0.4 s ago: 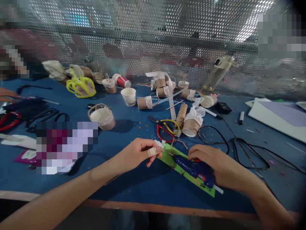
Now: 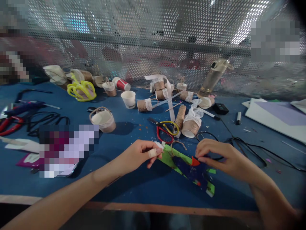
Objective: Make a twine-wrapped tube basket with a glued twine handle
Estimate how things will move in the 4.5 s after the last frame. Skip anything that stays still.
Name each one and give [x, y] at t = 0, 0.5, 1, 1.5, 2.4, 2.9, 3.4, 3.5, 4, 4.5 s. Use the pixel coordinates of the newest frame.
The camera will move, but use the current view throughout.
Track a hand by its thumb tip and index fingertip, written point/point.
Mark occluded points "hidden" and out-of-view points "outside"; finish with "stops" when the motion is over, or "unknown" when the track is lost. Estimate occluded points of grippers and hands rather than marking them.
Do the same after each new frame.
piece of jute twine: [163, 151] [161, 153] [158, 153] [158, 155] [159, 155] [161, 152] [158, 151] [159, 153] [160, 159] [160, 153]
left hand: [162, 149]/[159, 160] [162, 151]/[156, 161] [157, 153]/[155, 161] [156, 156]/[156, 160] [157, 158]/[158, 159] [159, 156]/[161, 155] [160, 154]/[159, 158] [161, 155]/[159, 160] [162, 161]/[163, 166] [160, 157]/[162, 160]
right hand: [201, 161]/[198, 162] [161, 163]/[164, 154] [160, 159]/[161, 155] [160, 162]/[160, 156] [165, 160]/[162, 158] [167, 155]/[165, 153] [166, 153]/[163, 150] [165, 153]/[162, 148] [165, 156]/[163, 158] [167, 151]/[164, 154]

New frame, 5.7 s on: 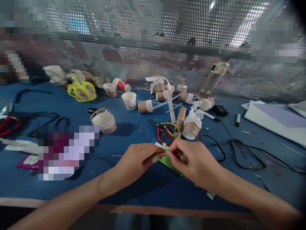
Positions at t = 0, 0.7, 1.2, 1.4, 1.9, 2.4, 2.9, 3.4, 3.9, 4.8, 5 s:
blue hot glue gun: [199, 182] [199, 182] [199, 182] [199, 182] [199, 182] [199, 182] [199, 182] [199, 182] [198, 173] [219, 166] [220, 165]
piece of jute twine: [164, 152] [164, 157] [164, 157] [164, 158] [164, 159] [163, 158] [166, 155] [167, 157] [168, 154] stops
left hand: [162, 156]/[164, 155] [162, 159]/[163, 162] [154, 163]/[161, 158] [156, 164]/[163, 160] [156, 163]/[162, 159] [156, 162]/[161, 158] [160, 159]/[163, 157] [164, 159]/[167, 169] [165, 155]/[166, 165] [167, 155]/[166, 161] [166, 157]/[166, 162]
right hand: [170, 155]/[171, 158] [172, 160]/[173, 164] [169, 162]/[171, 166] [169, 164]/[174, 169] [177, 182]/[170, 169] [169, 156]/[173, 172] [174, 155]/[173, 160] [189, 145]/[190, 154] [196, 160]/[192, 162] [211, 162]/[216, 166] [207, 163]/[214, 164]

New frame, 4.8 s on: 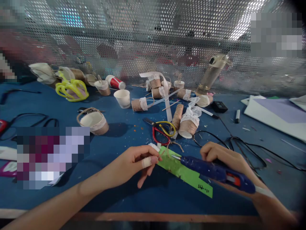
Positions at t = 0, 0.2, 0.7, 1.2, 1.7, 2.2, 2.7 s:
blue hot glue gun: [215, 172] [217, 172] [213, 178] [211, 180] stops
piece of jute twine: [162, 155] [162, 156] [164, 160] stops
left hand: [158, 158]/[158, 165] [158, 161]/[158, 166] [160, 165]/[161, 170] stops
right hand: [207, 165]/[213, 170] [203, 167]/[211, 168] [202, 170]/[211, 173] [203, 162]/[210, 173] stops

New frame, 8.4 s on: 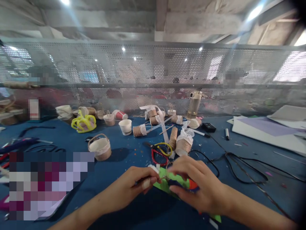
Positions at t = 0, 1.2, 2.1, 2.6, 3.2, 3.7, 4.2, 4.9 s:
piece of jute twine: [162, 178] [161, 179] [159, 179] [161, 186] [160, 184] [158, 190] [159, 193] [158, 181]
left hand: [156, 178]/[154, 189] [154, 178]/[157, 184] [156, 180]/[159, 178] [156, 188]/[157, 201] [156, 187]/[159, 185] [154, 193]/[155, 193] [153, 198]/[156, 197] [154, 183]/[154, 183]
right hand: [173, 190]/[169, 174] [161, 178]/[165, 180] [165, 182]/[166, 187] [164, 191]/[166, 193] [164, 188]/[169, 193] [163, 185]/[167, 194] [164, 194]/[165, 197] [167, 182]/[169, 190]

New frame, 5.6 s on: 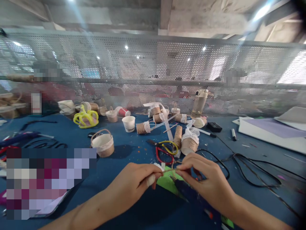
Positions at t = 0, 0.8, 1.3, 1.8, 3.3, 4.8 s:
piece of jute twine: [167, 171] [166, 177] [156, 161] [164, 170] [163, 143] [161, 145]
twine-wrapped paper cup with lace trim: [190, 144] [190, 144] [182, 139] [157, 182] stops
left hand: [156, 175]/[162, 179] [159, 181]/[165, 187] [148, 167]/[155, 172] [151, 174]/[162, 169] [158, 136]/[155, 152] [158, 152]/[152, 166]
right hand: [181, 170]/[181, 175] [192, 154]/[187, 152] [193, 147]/[191, 143] [184, 188]/[179, 187] [166, 152]/[172, 160] [167, 145]/[177, 163]

